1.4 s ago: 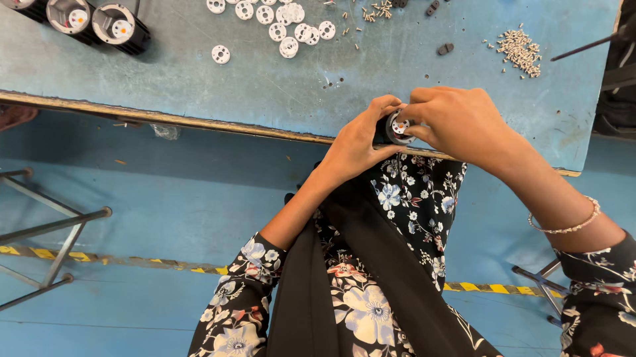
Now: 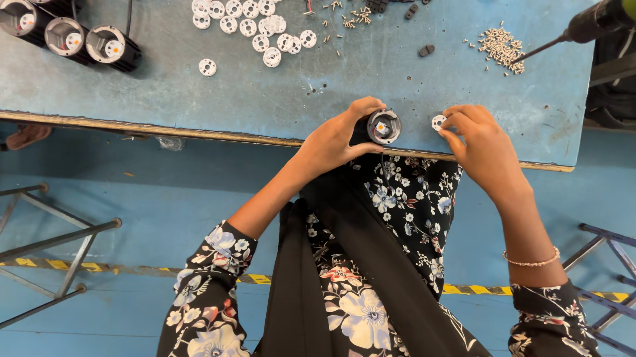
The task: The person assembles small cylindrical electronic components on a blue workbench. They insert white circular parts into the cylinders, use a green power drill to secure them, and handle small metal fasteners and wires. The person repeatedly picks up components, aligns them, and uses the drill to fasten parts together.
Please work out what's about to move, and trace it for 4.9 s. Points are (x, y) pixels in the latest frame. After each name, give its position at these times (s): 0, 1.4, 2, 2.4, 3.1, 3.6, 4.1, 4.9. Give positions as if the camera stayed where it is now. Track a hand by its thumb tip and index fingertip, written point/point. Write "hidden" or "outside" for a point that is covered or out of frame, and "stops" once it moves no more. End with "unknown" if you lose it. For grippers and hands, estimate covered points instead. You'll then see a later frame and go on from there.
white round plastic disc: (438, 123) (424, 127) (424, 127) (424, 127) (424, 127) (426, 125) (383, 125) (380, 125)
left hand: (381, 152)/(376, 101) (376, 153)/(376, 130) (376, 153)/(377, 129) (375, 153)/(377, 131) (368, 147)/(375, 131) (369, 146)/(372, 130) (374, 151)/(365, 98) (372, 147)/(375, 116)
right hand: (441, 133)/(446, 128) (412, 149)/(397, 133) (409, 148)/(395, 131) (413, 147)/(396, 132) (431, 140)/(406, 124) (427, 131)/(427, 116) (384, 136)/(385, 119) (389, 127)/(386, 130)

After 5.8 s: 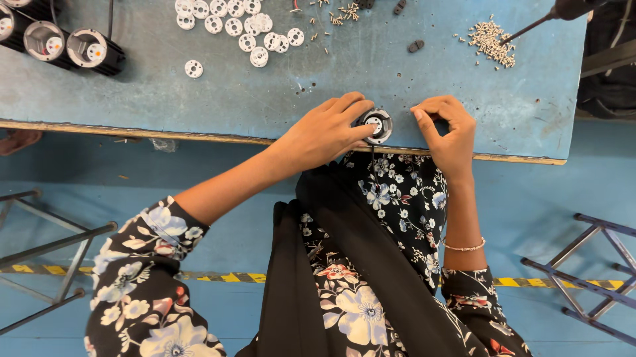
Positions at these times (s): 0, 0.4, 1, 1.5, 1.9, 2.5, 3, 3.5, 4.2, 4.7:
right hand: (420, 113)/(417, 111) (413, 127)/(410, 119) (406, 134)/(380, 127) (380, 157)/(391, 106) (381, 150)/(384, 108) (380, 149)/(382, 109) stops

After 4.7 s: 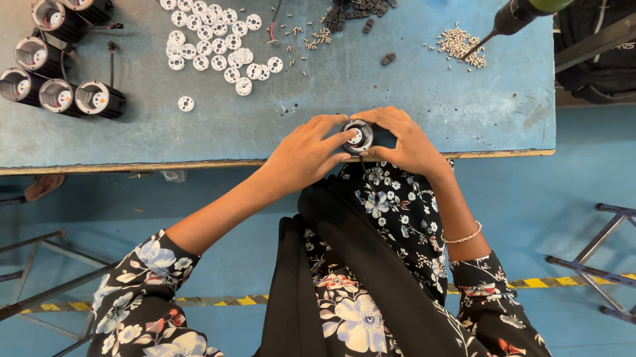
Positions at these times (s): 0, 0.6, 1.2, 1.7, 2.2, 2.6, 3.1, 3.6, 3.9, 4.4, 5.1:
black cylindrical lamp housing: (357, 136) (356, 136) (361, 131) (372, 152) (385, 172) (379, 172) (365, 146) stops
white round plastic disc: (355, 136) (354, 136) (359, 130) (370, 151) (382, 169) (374, 170) (364, 146) (365, 142) stops
left hand: (346, 159)/(354, 132) (348, 156)/(353, 137) (357, 159)/(357, 133) (376, 181)/(370, 151) (382, 200)/(382, 169) (373, 199)/(371, 169) (362, 165)/(362, 147) (361, 164)/(364, 138) (362, 162)/(363, 140) (359, 156)/(361, 137) (361, 162)/(364, 138)
right hand: (365, 154)/(358, 119) (365, 156)/(361, 118) (384, 144)/(375, 124) (385, 174)/(375, 162) (395, 178)/(393, 167) (390, 188)/(384, 171) (370, 169)/(378, 131) (371, 161)/(374, 125) stops

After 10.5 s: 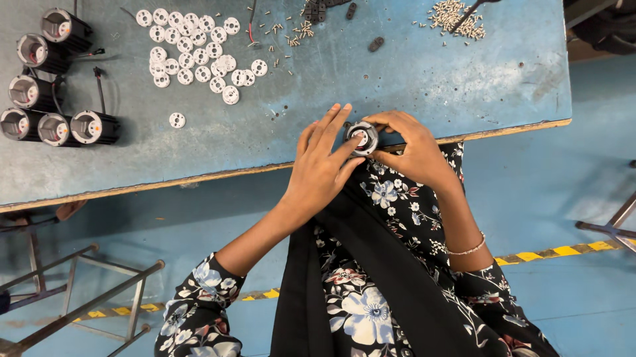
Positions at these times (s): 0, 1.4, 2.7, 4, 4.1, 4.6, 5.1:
green electric screwdriver: (477, 5) (477, 5) outside outside outside outside outside
right hand: (371, 155)/(368, 121) (424, 29)/(426, 25) (467, 33)/(471, 33) (452, 54)/(459, 49) (451, 57)/(455, 49) (455, 55)/(449, 39) (461, 47)/(458, 4)

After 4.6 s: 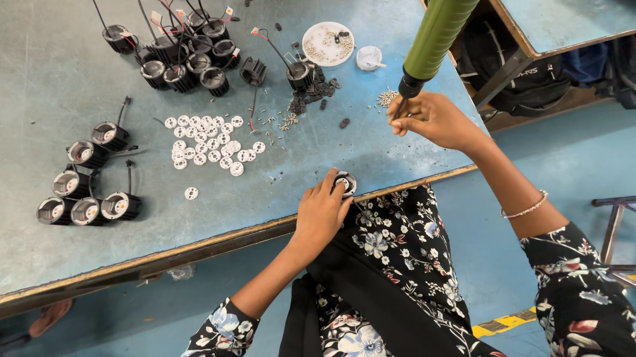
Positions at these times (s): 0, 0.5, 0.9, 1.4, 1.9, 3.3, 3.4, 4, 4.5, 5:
black cylindrical lamp housing: (344, 184) (344, 185) (343, 183) (351, 185) (356, 187) stops
white round plastic disc: (342, 184) (342, 185) (342, 183) (350, 186) (354, 188) stops
green electric screwdriver: (432, 42) (429, 32) (432, 37) (454, 63) (424, 93) (407, 107) (409, 105) (434, 101) (509, 91) (515, 86)
small silver screw: hidden (390, 115) (392, 119) (400, 137) (336, 174) (332, 182) (335, 183) hidden hidden hidden
left hand: (349, 201)/(342, 186) (349, 200)/(342, 186) (350, 199)/(341, 185) (353, 203)/(345, 186) (354, 202)/(345, 186) (359, 200)/(346, 187) (359, 201)/(347, 188) (359, 198)/(348, 186) (366, 139)/(361, 134) (386, 109)/(381, 108)
right hand: (395, 123)/(390, 115) (397, 117)/(388, 94) (400, 122)/(390, 84) (481, 29)/(447, 51) (459, 115)/(385, 124) (414, 133)/(364, 134) (419, 128)/(368, 130) (447, 134)/(388, 115) (569, 91)/(489, 102) (561, 106)/(488, 110)

